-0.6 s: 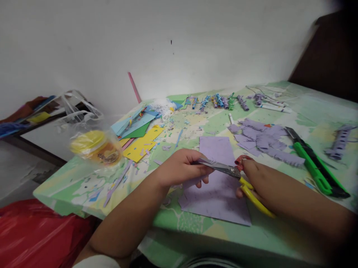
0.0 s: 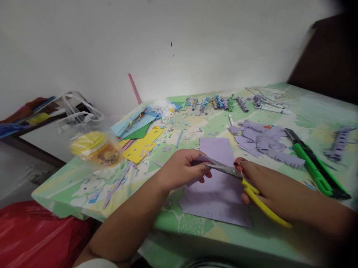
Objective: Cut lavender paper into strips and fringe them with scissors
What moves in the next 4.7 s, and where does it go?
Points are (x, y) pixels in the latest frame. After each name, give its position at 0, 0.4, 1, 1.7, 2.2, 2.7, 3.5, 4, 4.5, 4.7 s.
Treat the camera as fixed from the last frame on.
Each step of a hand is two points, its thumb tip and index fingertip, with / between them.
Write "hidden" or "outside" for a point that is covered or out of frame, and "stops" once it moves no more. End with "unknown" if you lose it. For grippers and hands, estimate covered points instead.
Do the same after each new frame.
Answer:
yellow-handled scissors: (241, 177) (241, 178) (242, 181) (242, 180) (242, 181) (242, 182) (243, 181) (243, 182) stops
left hand: (210, 170)/(212, 172) (212, 173)/(214, 174) (211, 175)/(214, 175) (213, 174)/(214, 175) (211, 176)/(215, 177) (217, 175)/(213, 180) (212, 170)/(211, 173) (212, 178)/(215, 181) (214, 172)/(212, 175) (211, 175)/(213, 176)
right hand: (236, 192)/(232, 171) (237, 192)/(234, 170) (238, 196)/(231, 171) (239, 196)/(232, 169) (237, 198)/(231, 174) (235, 194)/(232, 176) (237, 196)/(232, 173) (238, 198)/(232, 173) stops

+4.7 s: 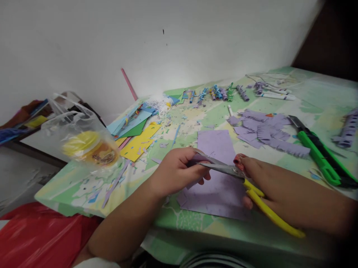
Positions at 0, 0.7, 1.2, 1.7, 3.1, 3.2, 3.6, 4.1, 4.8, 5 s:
left hand: (207, 170)/(209, 171) (211, 170)/(209, 173) (211, 167)/(208, 170) (209, 163)/(209, 167) (209, 168)/(206, 175) (211, 169)/(206, 176) (214, 170)/(209, 173) (208, 168)/(211, 176) stops
right hand: (238, 195)/(231, 169) (235, 187)/(234, 171) (237, 186)/(236, 168) (238, 187)/(233, 166) (238, 189)/(233, 173) (237, 188)/(233, 172) (238, 184)/(234, 170) (237, 189)/(232, 166) (238, 191)/(232, 166) (240, 191)/(233, 167)

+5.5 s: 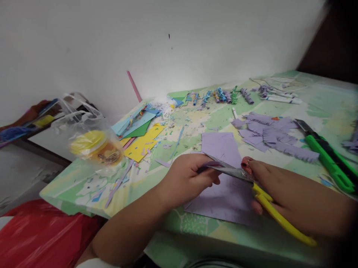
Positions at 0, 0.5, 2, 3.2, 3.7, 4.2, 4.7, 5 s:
left hand: (216, 172)/(220, 182) (223, 172)/(218, 182) (219, 171)/(220, 178) (225, 176)/(222, 183) (218, 174)/(220, 186) (228, 182)/(222, 188) (219, 169)/(215, 178) (218, 167)/(217, 182)
right hand: (246, 198)/(238, 173) (243, 192)/(240, 177) (245, 195)/(239, 167) (244, 192)/(237, 174) (246, 196)/(237, 167) (243, 194)/(240, 181) (244, 191)/(240, 167) (243, 193)/(238, 167)

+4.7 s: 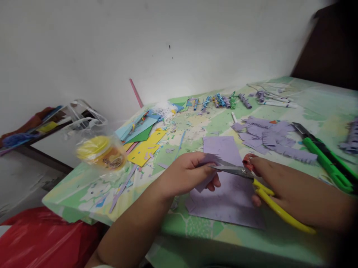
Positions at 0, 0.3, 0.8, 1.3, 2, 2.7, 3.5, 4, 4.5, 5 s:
lavender paper strip: (208, 164) (212, 164) (212, 169) (204, 159) (208, 164) (209, 166) (209, 171) (207, 162) (211, 164) (210, 166)
left hand: (222, 171)/(219, 179) (221, 169)/(221, 184) (225, 176)/(222, 184) (218, 161)/(211, 169) (220, 171)/(216, 181) (220, 176)/(216, 187) (224, 183)/(217, 188) (219, 171)/(212, 180) (216, 173)/(215, 185) (225, 176)/(218, 181)
right hand: (247, 192)/(242, 169) (246, 195)/(240, 169) (246, 192)/(242, 176) (246, 192)/(240, 166) (245, 198)/(242, 181) (245, 201)/(239, 181) (244, 193)/(240, 177) (246, 195)/(241, 174) (245, 197)/(238, 171) (248, 194)/(239, 174)

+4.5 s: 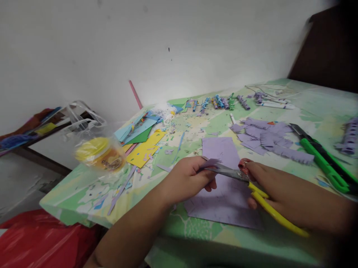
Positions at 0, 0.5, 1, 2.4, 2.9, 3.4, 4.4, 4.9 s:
lavender paper strip: (209, 165) (208, 167) (208, 165) (208, 163) (210, 164) (209, 166) (213, 165) (204, 158)
left hand: (215, 174)/(213, 186) (223, 177)/(216, 182) (219, 174)/(214, 180) (223, 174)/(215, 176) (219, 174)/(215, 183) (221, 179)/(217, 183) (220, 177)/(218, 182) (216, 168)/(212, 177)
right hand: (243, 198)/(237, 172) (246, 195)/(238, 175) (246, 198)/(239, 172) (245, 189)/(242, 168) (245, 199)/(238, 174) (245, 196)/(241, 178) (245, 191)/(243, 177) (246, 194)/(240, 168)

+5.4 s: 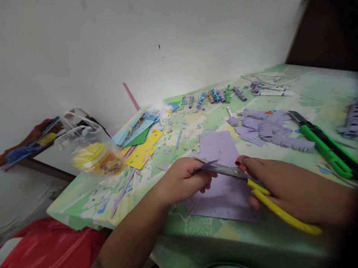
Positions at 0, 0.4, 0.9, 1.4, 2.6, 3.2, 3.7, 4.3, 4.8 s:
lavender paper strip: (205, 166) (201, 163) (205, 166) (199, 158) (203, 162) (201, 158) (203, 160) (202, 157) (204, 158)
left hand: (212, 177)/(212, 188) (214, 175)/(208, 186) (213, 178)/(212, 189) (212, 168)/(206, 184) (211, 172)/(209, 183) (213, 171)/(209, 178) (211, 172)/(211, 180) (212, 170)/(208, 177) (215, 170)/(214, 174)
right hand: (245, 193)/(237, 174) (243, 191)/(236, 165) (244, 192)/(238, 175) (247, 193)/(237, 168) (245, 195)/(237, 173) (244, 190)/(239, 166) (240, 192)/(236, 175) (242, 194)/(237, 167) (242, 191)/(238, 175)

